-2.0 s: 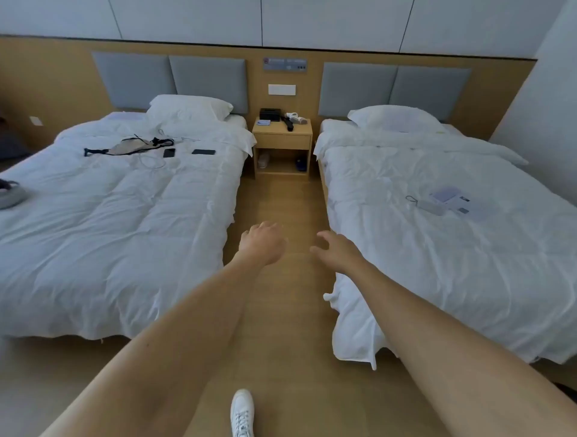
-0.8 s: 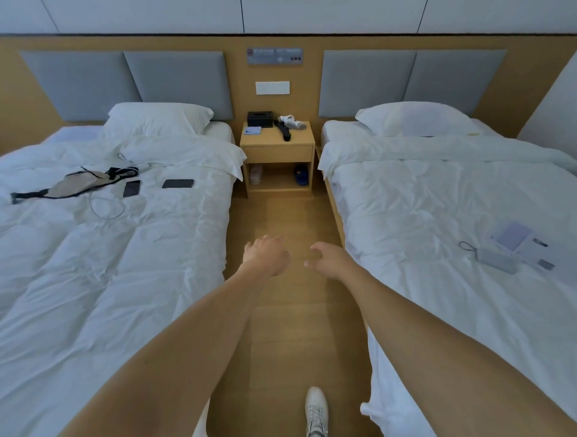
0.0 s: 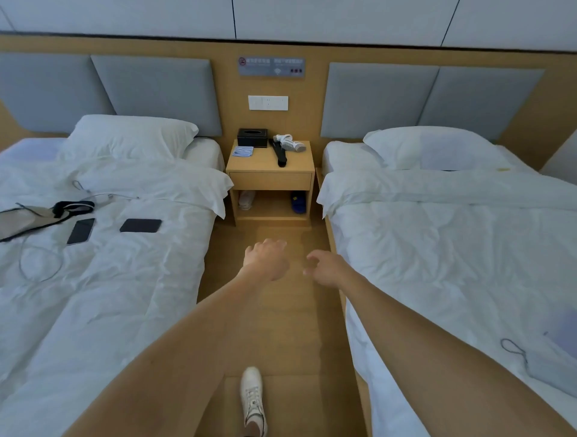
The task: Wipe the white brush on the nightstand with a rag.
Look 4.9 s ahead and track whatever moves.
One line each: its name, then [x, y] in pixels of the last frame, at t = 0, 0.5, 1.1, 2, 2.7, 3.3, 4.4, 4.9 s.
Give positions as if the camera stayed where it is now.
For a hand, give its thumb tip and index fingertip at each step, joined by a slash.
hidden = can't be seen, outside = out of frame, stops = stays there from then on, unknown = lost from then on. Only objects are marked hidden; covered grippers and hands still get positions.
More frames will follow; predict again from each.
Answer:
blue and white striped rag: [243, 151] [243, 151] [243, 151] [243, 151] [243, 151] [243, 151] [269, 142] [269, 137]
left hand: [279, 260]/[283, 242] [266, 190]/[271, 181] [266, 157]/[264, 152] [279, 131]/[277, 130] [260, 132]/[259, 134] [247, 146]/[241, 144] [265, 141]/[265, 141] [266, 135]/[266, 137]
right hand: [303, 270]/[308, 255] [288, 198]/[292, 193] [281, 161]/[283, 159] [286, 130]/[288, 131] [271, 127]/[273, 130] [271, 137]/[273, 138] [298, 140]/[305, 140] [301, 146]/[304, 147]

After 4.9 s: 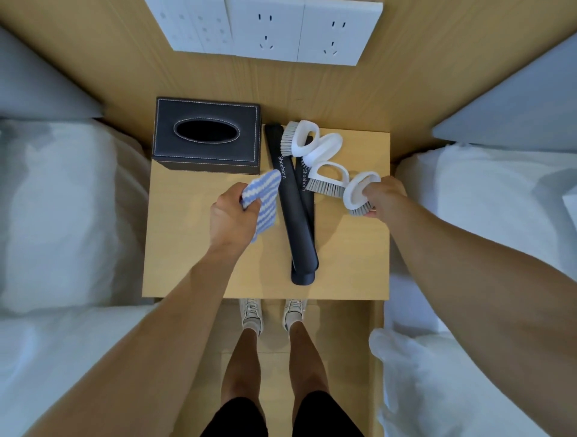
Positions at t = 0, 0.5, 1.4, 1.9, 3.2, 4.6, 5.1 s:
blue and white striped rag: [263, 199] [291, 124] [291, 139] [274, 81] [94, 117] [141, 221] [176, 190]
white loop-handled scrub brush: [362, 192] [327, 164] [368, 104] [371, 50] [246, 48] hidden hidden
left hand: [253, 198]/[252, 199] [267, 134]/[290, 110] [260, 63]/[339, 62] unknown
right hand: [364, 194]/[372, 185] [337, 161]/[338, 135] [386, 82]/outside [396, 11]/outside [233, 83]/[282, 25] unknown

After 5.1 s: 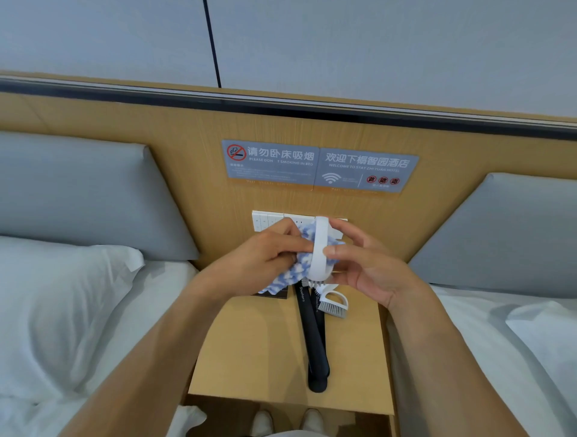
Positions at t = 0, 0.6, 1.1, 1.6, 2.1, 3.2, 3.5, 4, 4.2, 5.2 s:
blue and white striped rag: [296, 266] [311, 263] [303, 264] [295, 270] [291, 254] [299, 269] [265, 267] [241, 307] [241, 304] [256, 296]
white loop-handled scrub brush: [320, 250] [331, 235] [324, 231] [321, 243] [316, 253] [321, 268] [304, 297] [274, 320] stops
left hand: [289, 255]/[318, 255] [308, 264]/[321, 235] [307, 243]/[308, 245] [302, 256]/[305, 248] [302, 224]/[296, 237] [299, 291]/[305, 273] [264, 273]/[265, 258] [244, 305]/[246, 294] [244, 302]/[249, 291] [257, 303]/[267, 281]
right hand: [319, 256]/[316, 222] [324, 235]/[323, 218] [313, 243]/[322, 212] [327, 237]/[322, 215] [314, 248]/[323, 198] [327, 264]/[321, 255] [311, 291]/[308, 284] [279, 318]/[280, 315] [275, 312]/[278, 311] [339, 303]/[349, 312]

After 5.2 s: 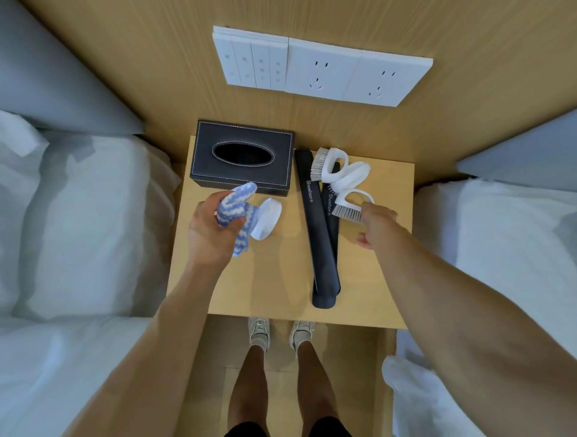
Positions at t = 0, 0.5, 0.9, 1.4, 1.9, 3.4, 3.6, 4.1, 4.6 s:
blue and white striped rag: [238, 214] [263, 212] [380, 186] [452, 186] [513, 431] hidden [356, 270] hidden hidden
white loop-handled scrub brush: [352, 205] [359, 214] [379, 218] [423, 237] [505, 209] [511, 163] [442, 178] [464, 274] [554, 285]
left hand: [241, 219]/[255, 192] [263, 211]/[276, 185] [345, 223]/[377, 184] [447, 228]/[504, 128] unknown
right hand: [363, 207]/[373, 217] [370, 213]/[369, 198] [411, 198]/[398, 167] [477, 221]/[472, 162] outside outside [499, 282]/[524, 182] unknown

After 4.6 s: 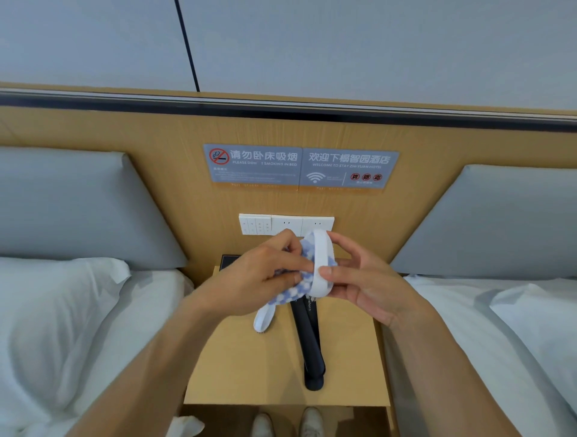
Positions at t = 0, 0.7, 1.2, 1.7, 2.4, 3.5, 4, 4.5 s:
blue and white striped rag: [296, 279] [293, 296] [282, 296] [282, 272] [292, 286] [233, 283] [223, 324] [220, 343]
white loop-handled scrub brush: [320, 263] [319, 248] [314, 248] [303, 279] [317, 254] [291, 315] [284, 322] [269, 317]
left hand: [300, 273]/[314, 277] [317, 284]/[317, 255] [305, 274]/[302, 275] [299, 227]/[281, 256] [314, 272]/[312, 264] [231, 288]/[232, 277] [221, 325]/[220, 313] [220, 344]/[221, 331]
right hand: [316, 275]/[313, 235] [312, 250]/[307, 235] [319, 253]/[311, 233] [309, 261]/[295, 233] [321, 262]/[315, 235] [299, 314]/[299, 311] [289, 316]/[294, 312] [276, 311]/[278, 305]

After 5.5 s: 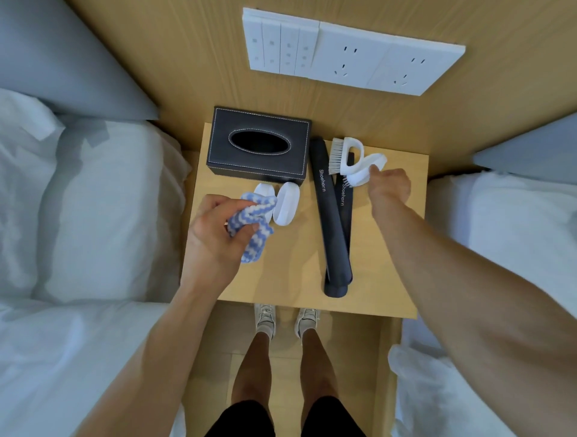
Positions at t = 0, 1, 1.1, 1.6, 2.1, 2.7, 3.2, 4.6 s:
blue and white striped rag: [252, 223] [346, 210] [369, 217] [440, 246] outside outside outside hidden
white loop-handled scrub brush: [365, 169] [414, 189] [437, 185] outside [513, 261] outside outside outside
left hand: [249, 222]/[250, 205] [347, 193]/[343, 161] [382, 202]/[375, 159] [480, 225]/[509, 155] [575, 144]/outside outside outside unknown
right hand: [374, 164]/[380, 175] [420, 201]/[429, 199] [447, 204]/[453, 181] outside outside/[574, 116] outside unknown

